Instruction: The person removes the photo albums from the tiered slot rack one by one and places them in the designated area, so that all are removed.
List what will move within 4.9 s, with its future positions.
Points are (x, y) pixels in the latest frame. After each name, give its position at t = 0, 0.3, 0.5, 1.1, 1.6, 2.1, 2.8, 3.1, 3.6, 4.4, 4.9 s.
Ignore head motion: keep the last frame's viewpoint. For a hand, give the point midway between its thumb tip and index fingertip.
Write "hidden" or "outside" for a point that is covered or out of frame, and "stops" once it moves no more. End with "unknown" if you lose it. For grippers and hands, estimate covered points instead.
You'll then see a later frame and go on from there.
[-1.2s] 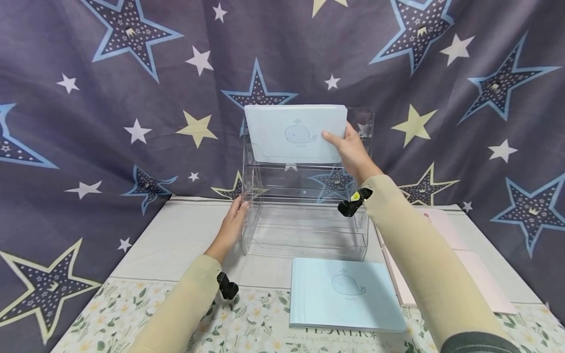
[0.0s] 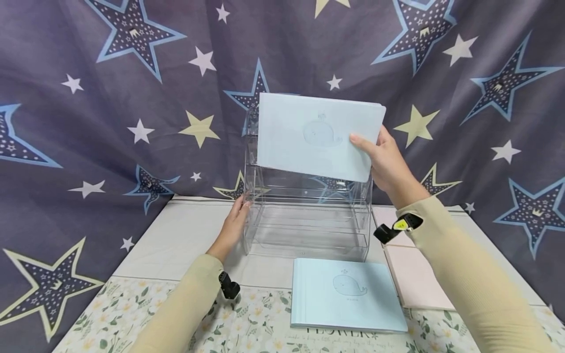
light blue whale photo album: (319, 136) (324, 163) (327, 187) (329, 237) (316, 272) (295, 279) (262, 281) (255, 282) (243, 284) stops
right hand: (346, 128) (353, 148) (355, 166) (352, 207) (336, 234) (318, 247) (286, 254) (280, 256) (269, 266) (264, 276) (275, 271)

